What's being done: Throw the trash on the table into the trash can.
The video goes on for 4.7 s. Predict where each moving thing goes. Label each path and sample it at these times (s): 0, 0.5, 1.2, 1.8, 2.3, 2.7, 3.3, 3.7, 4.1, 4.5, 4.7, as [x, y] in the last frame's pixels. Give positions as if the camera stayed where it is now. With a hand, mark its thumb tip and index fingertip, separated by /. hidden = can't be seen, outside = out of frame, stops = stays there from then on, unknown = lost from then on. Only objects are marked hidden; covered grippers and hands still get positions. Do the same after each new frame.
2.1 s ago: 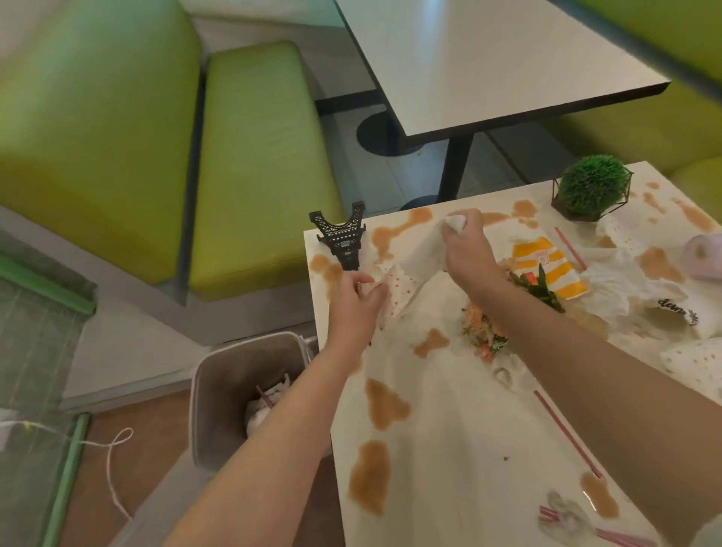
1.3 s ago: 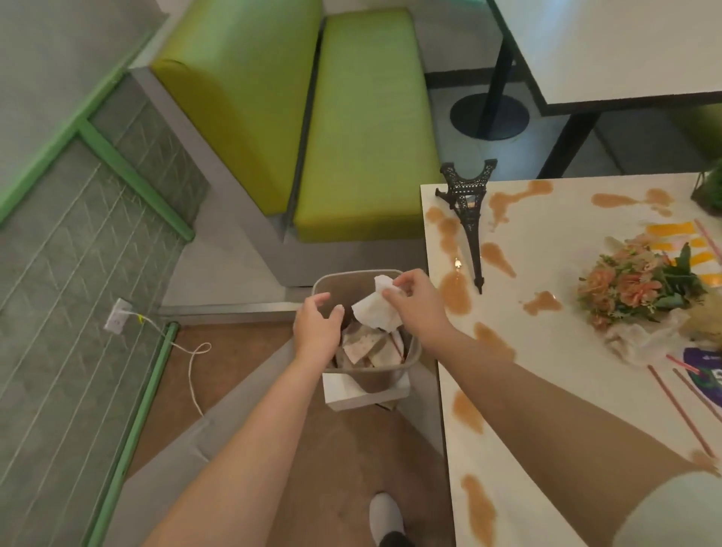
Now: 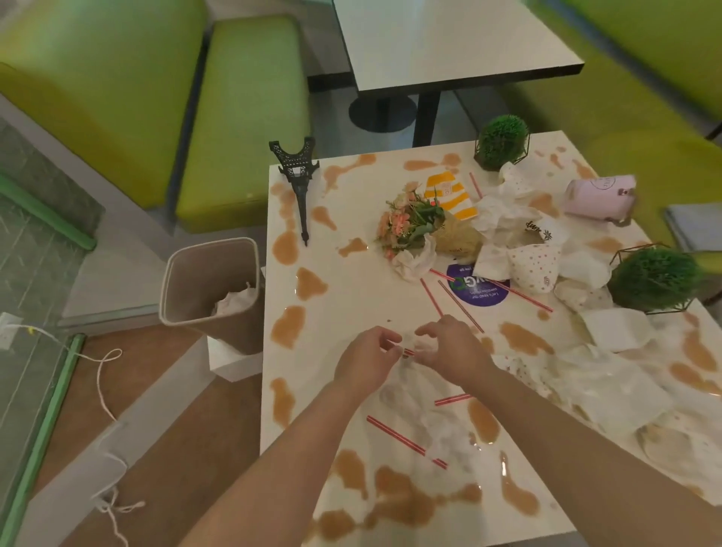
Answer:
thin red straw: hidden hidden hidden [374, 294] [223, 266] hidden hidden hidden hidden hidden hidden
small crumpled tissue: [417, 344] [424, 354] [461, 322] [411, 297] [252, 278] [214, 274] hidden hidden hidden hidden hidden
red striped straw: [406, 442] [406, 442] [406, 442] [406, 442] [406, 442] [406, 442] [406, 442] [406, 442] [406, 442] [415, 435] [414, 422]
crumpled white tissue: [444, 433] [444, 433] [444, 433] [444, 433] [444, 433] [444, 433] [444, 433] [444, 433] [444, 433] [444, 402] [455, 376]
left hand: [399, 345]/[399, 338] [412, 360]/[410, 349] [429, 352]/[425, 345] [360, 313]/[363, 306] [223, 285]/[225, 281] [188, 271]/[191, 274] [240, 300]/[247, 311] [352, 367]/[352, 368] [398, 435]/[394, 419] [394, 425]/[393, 419] [387, 423]/[388, 423]
right hand: [413, 354]/[416, 334] [434, 351]/[435, 351] [459, 316]/[462, 318] [408, 298]/[411, 296] [255, 282]/[260, 280] [223, 267]/[220, 270] [279, 301]/[269, 298] [381, 353]/[374, 346] [414, 427]/[419, 400] [442, 424]/[440, 402] [438, 396]/[446, 385]

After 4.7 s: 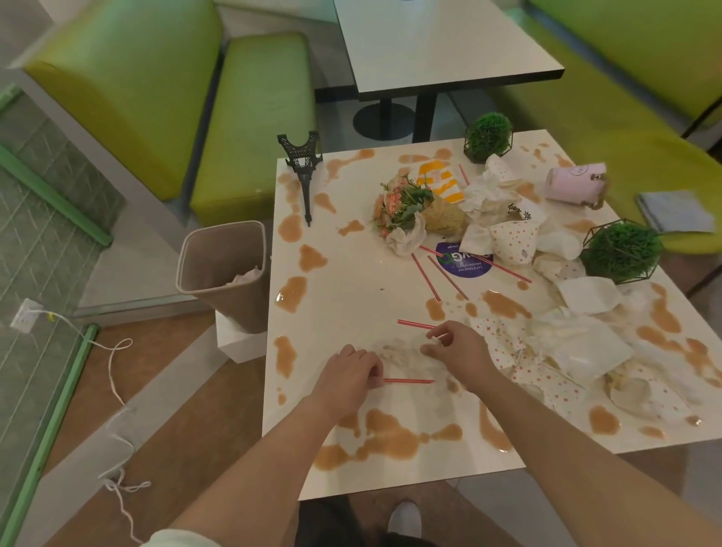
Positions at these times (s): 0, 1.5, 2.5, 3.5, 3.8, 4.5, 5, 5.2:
red striped straw: [404, 381] [223, 277] hidden hidden hidden hidden hidden hidden
crumpled white tissue: [442, 342] [220, 253] hidden hidden hidden hidden hidden hidden
small white tissue scrap: [395, 354] [395, 354] [395, 354] [380, 339] [353, 321] [229, 250] hidden hidden
red striped straw: [422, 325] [422, 325] [422, 325] [424, 326] [399, 311] [262, 250] [225, 247] [225, 268]
left hand: [377, 372]/[378, 372] [192, 252]/[197, 252] [386, 348]/[387, 335] [380, 341]/[388, 331] [357, 320]/[361, 313] [217, 245]/[218, 242] [206, 239]/[209, 243] [215, 240]/[217, 244]
right hand: [422, 346]/[429, 337] [224, 241]/[236, 230] [416, 338]/[404, 334] [445, 328]/[451, 319] [418, 322]/[423, 319] [270, 254]/[268, 254] [236, 245]/[238, 242] [251, 247]/[246, 244]

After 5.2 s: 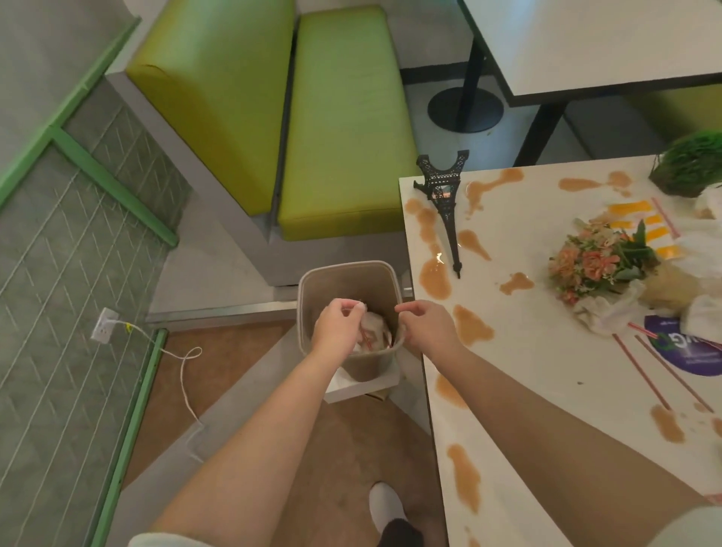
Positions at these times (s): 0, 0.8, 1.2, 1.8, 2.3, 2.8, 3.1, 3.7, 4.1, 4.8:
thin red straw: [641, 371] [641, 371] [641, 371] [641, 372] [653, 371] [604, 371] [481, 340] hidden hidden hidden
thin red straw: [670, 369] [670, 369] [670, 369] [665, 358] [687, 348] [633, 343] [533, 336] [379, 301] hidden hidden
left hand: [358, 301]/[359, 305] [600, 373]/[593, 371] [648, 387]/[638, 384] [650, 371]/[614, 375] [669, 380]/[634, 384] [612, 375]/[599, 363] [484, 342]/[482, 333] [346, 304]/[342, 299] [411, 314]/[411, 319] [611, 350]/[606, 325]
right hand: [406, 314]/[395, 307] [664, 378]/[663, 387] [707, 389]/[706, 406] [690, 381]/[720, 387] [704, 375]/[720, 379] [643, 351]/[634, 340] [539, 342]/[537, 344] [388, 315]/[386, 301] [453, 334]/[439, 328] [659, 364]/[646, 355]

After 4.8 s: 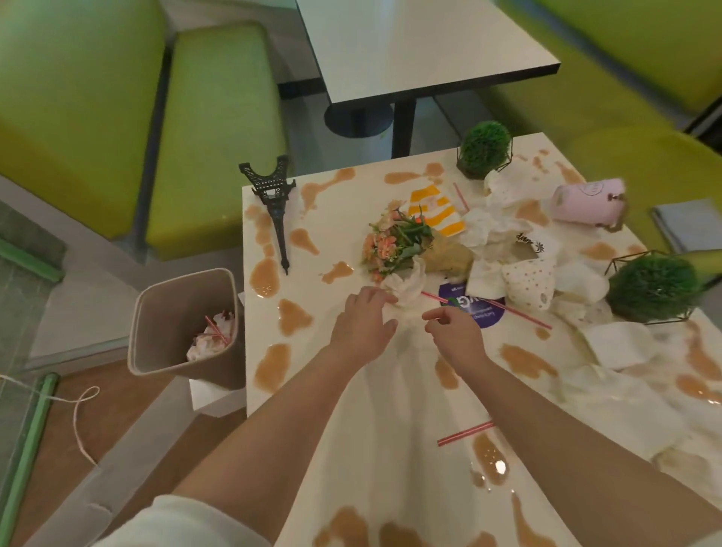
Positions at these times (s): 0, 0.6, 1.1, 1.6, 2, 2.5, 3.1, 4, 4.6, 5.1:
crumpled stained tissue: [404, 288] [399, 301] [387, 305] [307, 313] [199, 307] hidden hidden hidden hidden hidden
red striped straw: [437, 298] [423, 291] [406, 296] [338, 293] [244, 295] [193, 311] hidden hidden hidden hidden
flattened polka-dot paper cup: [584, 471] [584, 471] [584, 471] [584, 471] [584, 471] [584, 471] [584, 471] [584, 471] [610, 479] [561, 441]
twisted white tissue: hidden hidden hidden hidden hidden hidden hidden [577, 502] [577, 502] [620, 504]
left hand: [393, 317]/[393, 297] [407, 312]/[400, 294] [393, 303]/[388, 305] [322, 309]/[314, 300] [196, 316]/[189, 306] [165, 322]/[165, 314] [267, 332]/[273, 335] [539, 475]/[538, 465] [585, 478]/[544, 442] [549, 434]/[524, 413]
right hand: [431, 323]/[422, 317] [439, 293]/[434, 295] [431, 313]/[444, 315] [357, 317]/[354, 306] [261, 316]/[263, 318] [207, 315]/[205, 313] [310, 345]/[303, 341] [601, 485]/[647, 463] [604, 504]/[636, 469] [620, 515]/[619, 478]

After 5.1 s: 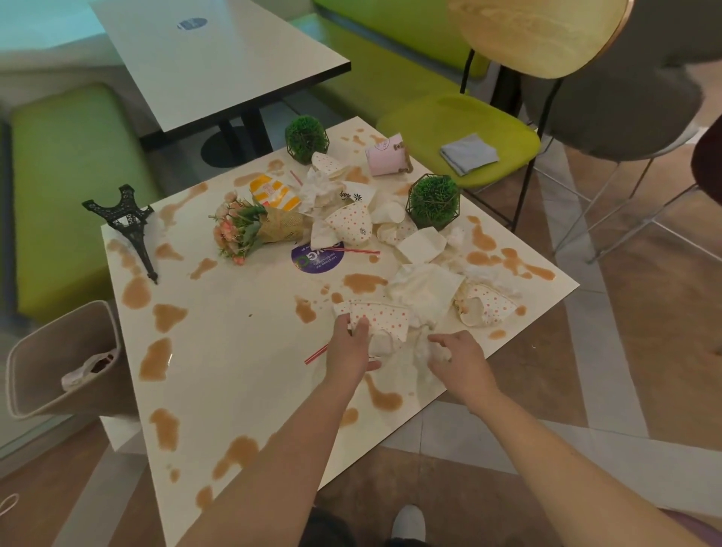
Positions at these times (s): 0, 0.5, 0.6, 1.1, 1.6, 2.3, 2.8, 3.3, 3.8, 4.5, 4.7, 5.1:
flattened polka-dot paper cup: [378, 321] [319, 330] [295, 331] [109, 341] [41, 357] hidden hidden hidden hidden hidden hidden hidden
twisted white tissue: [433, 351] [399, 343] [366, 335] [174, 341] [73, 336] hidden hidden hidden hidden hidden hidden hidden
red striped straw: [318, 353] [318, 353] [318, 353] [318, 353] [318, 353] [318, 353] [318, 353] [329, 344] [307, 314] [66, 338] [32, 350] [40, 372]
flattened polka-dot paper cup: [358, 320] [358, 320] [358, 320] [358, 320] [358, 320] [358, 320] [358, 322] [358, 324] [337, 294] [163, 323] [113, 338] [79, 342]
left hand: [362, 317]/[352, 314] [307, 334]/[301, 330] [281, 336]/[277, 335] [87, 347]/[90, 348] [19, 351]/[17, 360] [83, 330]/[93, 334] [260, 324]/[260, 324] [314, 348]/[307, 349] [285, 343]/[290, 343] [83, 364]/[83, 358] [48, 373]/[47, 367] outside
right hand: [431, 357]/[429, 334] [398, 341]/[395, 339] [361, 332]/[362, 331] [164, 336]/[173, 332] [68, 339]/[72, 329] [132, 317]/[130, 320] [277, 306]/[279, 311] [367, 314]/[361, 293] [347, 291]/[339, 272] [157, 318]/[151, 309] [106, 325]/[92, 319] [64, 332]/[60, 322]

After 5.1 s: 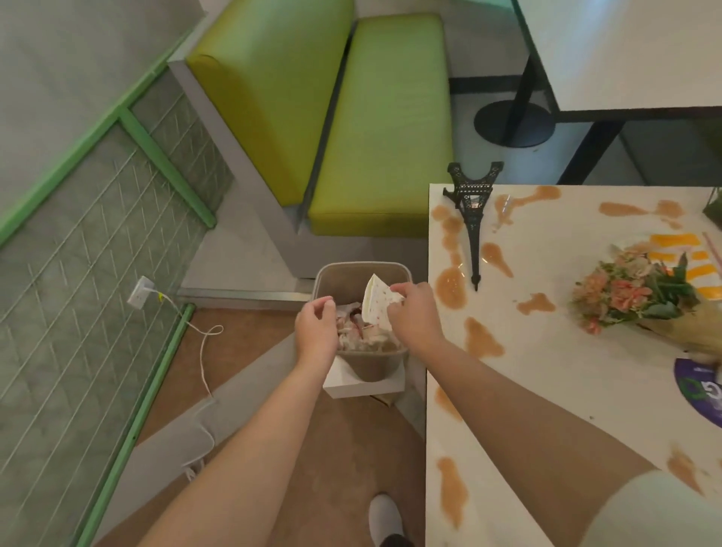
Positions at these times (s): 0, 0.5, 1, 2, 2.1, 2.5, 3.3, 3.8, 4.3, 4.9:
flattened polka-dot paper cup: [380, 303] [386, 326] [386, 326] hidden hidden hidden hidden hidden hidden hidden
crumpled white tissue: hidden hidden outside outside outside outside [426, 338] hidden hidden hidden
white paper bag: outside outside outside outside outside outside [502, 348] [403, 309] [373, 330] [373, 330]
left hand: [327, 300]/[330, 299] [453, 341]/[451, 344] [715, 482]/[711, 479] outside outside outside [419, 328]/[409, 316] [342, 298]/[342, 296] [376, 313]/[379, 313] [685, 449]/[666, 443]
right hand: [397, 304]/[392, 286] [505, 360]/[498, 359] outside outside outside outside [553, 367]/[545, 365] [421, 308]/[437, 303] [431, 330]/[428, 329] outside

